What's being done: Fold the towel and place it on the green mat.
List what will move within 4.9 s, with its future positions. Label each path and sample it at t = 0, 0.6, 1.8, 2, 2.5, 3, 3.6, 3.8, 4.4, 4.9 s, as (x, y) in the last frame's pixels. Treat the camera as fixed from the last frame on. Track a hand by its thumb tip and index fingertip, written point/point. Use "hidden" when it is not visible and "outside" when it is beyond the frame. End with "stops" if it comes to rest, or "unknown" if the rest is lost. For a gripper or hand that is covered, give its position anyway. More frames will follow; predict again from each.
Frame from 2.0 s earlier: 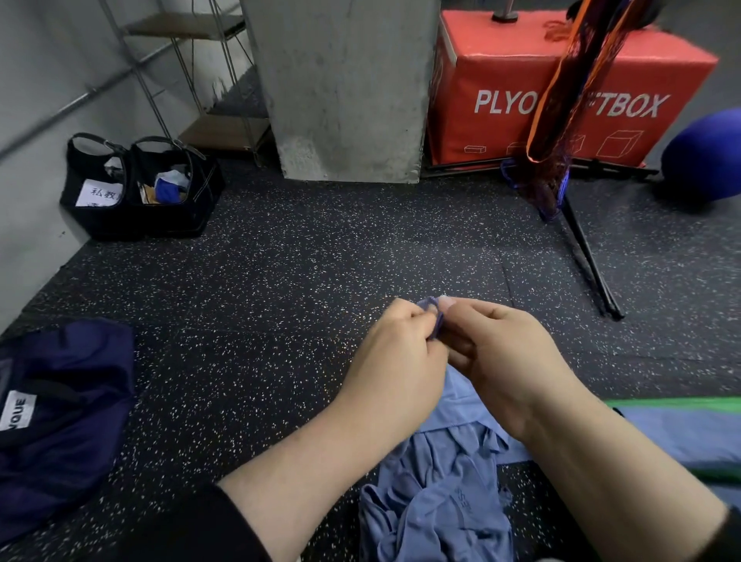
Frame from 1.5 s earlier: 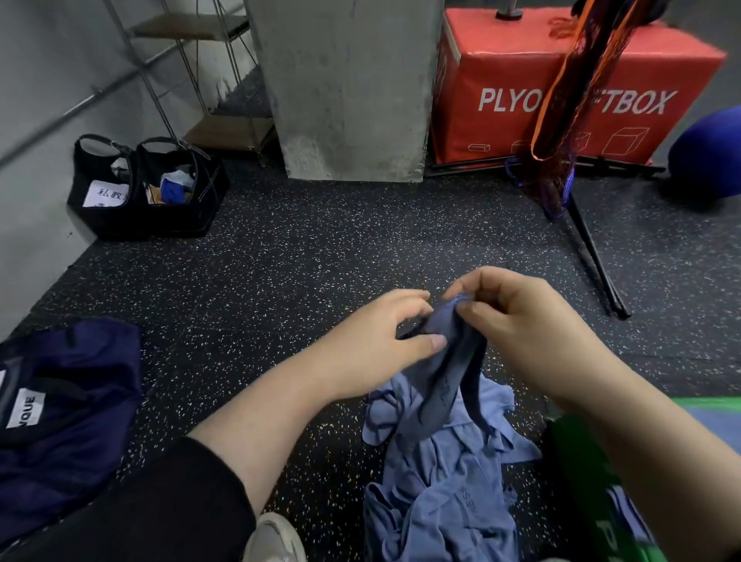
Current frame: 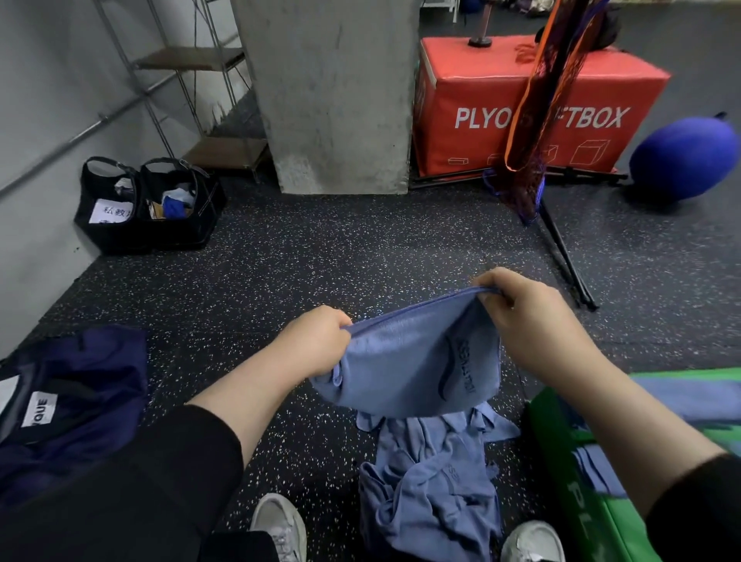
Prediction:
blue towel: (417, 359) (419, 353) (412, 315) (411, 318) (389, 344) (420, 321) (411, 311) (407, 321) (400, 333) (410, 324)
left hand: (331, 337)/(337, 349) (301, 335)/(309, 342) (331, 248)/(324, 277) (354, 250)/(358, 257) (414, 274)/(412, 268) (374, 329)/(353, 336) (331, 266)/(316, 288) (358, 275)/(352, 295) (402, 288)/(396, 306) (397, 275)/(394, 264)
right hand: (490, 296)/(475, 296) (498, 292)/(488, 295) (513, 281)/(505, 291) (509, 298)/(501, 299) (415, 283)/(434, 294) (460, 262)/(456, 274) (502, 256)/(489, 264) (466, 278)/(451, 283) (411, 292)/(391, 305) (431, 291)/(410, 289)

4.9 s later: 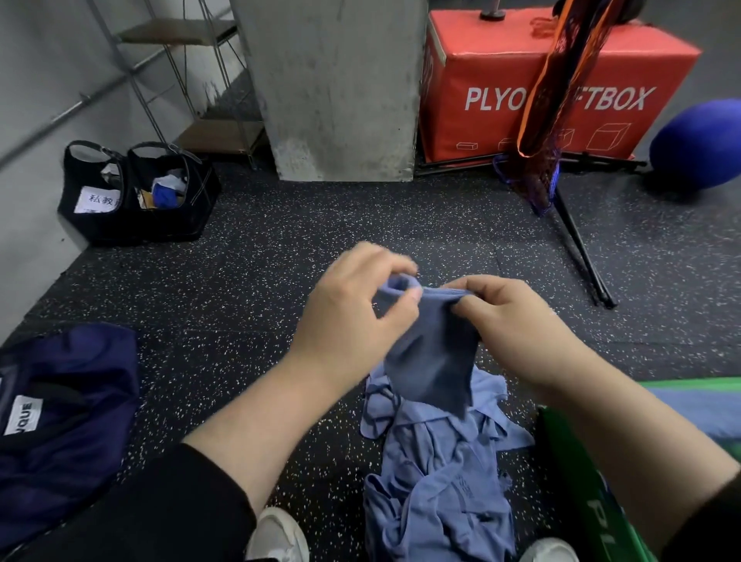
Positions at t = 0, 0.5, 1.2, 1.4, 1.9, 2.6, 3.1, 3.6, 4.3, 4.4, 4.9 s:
blue towel: (431, 348) (419, 359) (428, 335) (429, 336) (429, 364) (414, 331) (419, 345) (453, 341) (446, 314) (442, 329) (434, 331)
left hand: (416, 291)/(412, 276) (408, 305)/(386, 303) (399, 286)/(381, 288) (400, 296)/(390, 301) (404, 311)/(402, 322) (385, 289)/(406, 251) (428, 334)/(433, 312) (446, 403)/(444, 350) (466, 307)/(437, 250) (441, 283)/(438, 248) (424, 276)/(434, 274)
right hand: (454, 306)/(429, 304) (465, 300)/(447, 307) (486, 283)/(465, 286) (478, 294)/(465, 300) (439, 311)/(434, 315) (420, 303)/(421, 299) (432, 302)/(430, 289) (500, 252)/(493, 249) (438, 281)/(437, 270) (437, 282)/(437, 267) (457, 267)/(441, 266)

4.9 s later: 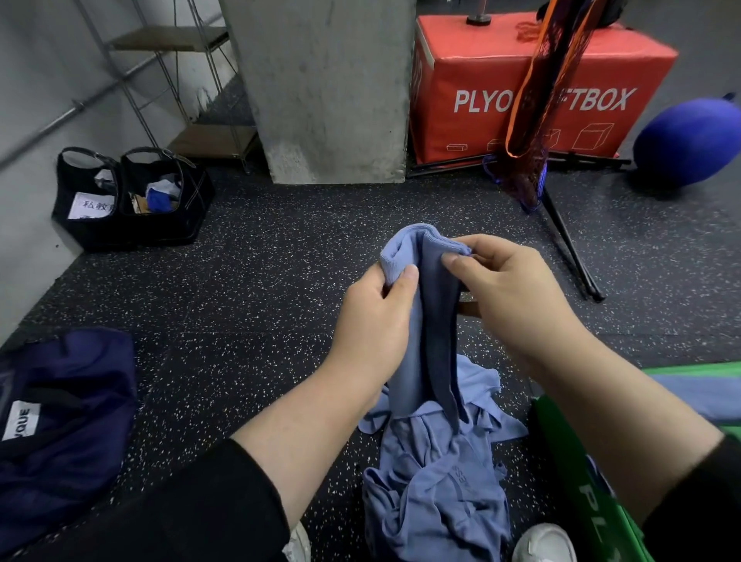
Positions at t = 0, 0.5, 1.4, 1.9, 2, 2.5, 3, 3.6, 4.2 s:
blue towel: (425, 319) (413, 279) (414, 323) (407, 308) (403, 297) (397, 306) (379, 289) (489, 239) (660, 351)
left hand: (414, 266)/(424, 265) (409, 280)/(419, 252) (385, 263)/(395, 270) (367, 224)/(381, 229) (365, 216)/(373, 218) (376, 248)/(384, 258) (347, 240)/(353, 237) (464, 320)/(479, 252) (600, 418)/(601, 394)
right hand: (445, 258)/(430, 257) (425, 277)/(406, 281) (408, 294)/(417, 285) (388, 326)/(405, 318) (390, 314)/(407, 305) (399, 330)/(410, 320) (397, 365)/(404, 328) (458, 235)/(454, 249) outside

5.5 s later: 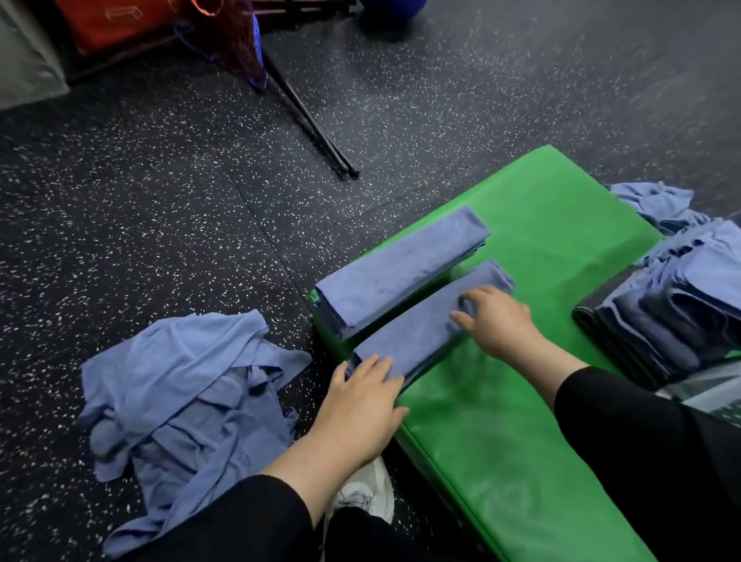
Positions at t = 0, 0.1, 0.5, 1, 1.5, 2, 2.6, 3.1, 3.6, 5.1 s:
blue towel: (426, 327) (401, 343) stops
blue towel: (197, 469) (197, 469) (197, 469) (197, 469) (208, 499) (54, 504) outside outside outside outside
left hand: (407, 402)/(403, 367) (395, 389)/(392, 356) (110, 412)/(106, 398) outside (30, 540)/(38, 521) outside outside outside outside outside
right hand: (452, 310)/(462, 301) (447, 306)/(455, 293) (199, 380)/(208, 359) (163, 507)/(159, 474) (193, 541)/(197, 524) outside unknown

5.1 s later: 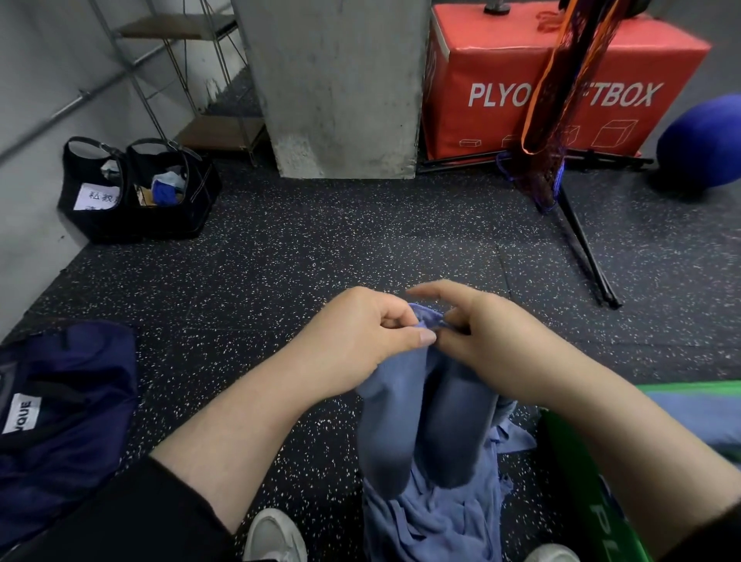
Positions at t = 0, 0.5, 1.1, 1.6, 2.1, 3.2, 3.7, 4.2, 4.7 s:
blue towel: (423, 400) (427, 387) (423, 372) (416, 356) (412, 376) (409, 367) (441, 303) (441, 371) (422, 384)
left hand: (434, 335)/(418, 347) (413, 331)/(382, 346) (427, 297)/(421, 298) (383, 289)/(371, 305) (404, 306)/(394, 321) (421, 292)/(429, 305) (453, 324)/(455, 331) (441, 334)/(447, 327) (411, 342)/(379, 352)
right hand: (428, 331)/(403, 303) (451, 303)/(444, 313) (443, 317)/(439, 286) (434, 325)/(459, 329) (434, 326)/(449, 329) (435, 310)/(417, 325) (440, 288)/(422, 307) (453, 313)/(448, 332) (483, 292)/(487, 301)

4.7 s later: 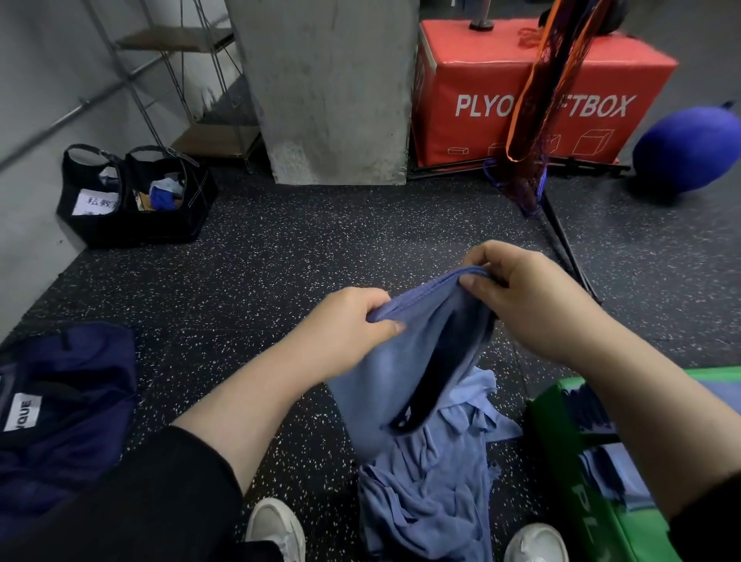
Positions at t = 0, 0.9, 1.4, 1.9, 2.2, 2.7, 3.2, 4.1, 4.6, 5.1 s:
blue towel: (411, 359) (426, 361) (423, 338) (422, 316) (419, 307) (379, 357) (400, 347) (408, 310) (409, 323) (398, 336)
left hand: (401, 324)/(372, 332) (343, 334)/(352, 353) (293, 300)/(318, 297) (320, 268)/(325, 279) (327, 253)/(331, 271) (418, 288)/(412, 303) (402, 309)/(389, 323) (295, 269)/(301, 285) (340, 270)/(344, 281) (406, 280)/(409, 284)
right hand: (463, 277)/(466, 285) (522, 284)/(514, 293) (520, 288)/(513, 296) (529, 275)/(517, 280) (538, 272)/(526, 280) (424, 312)/(423, 264) (407, 304)/(416, 307) (500, 255)/(499, 276) (476, 263)/(469, 282) (412, 293)/(388, 298)

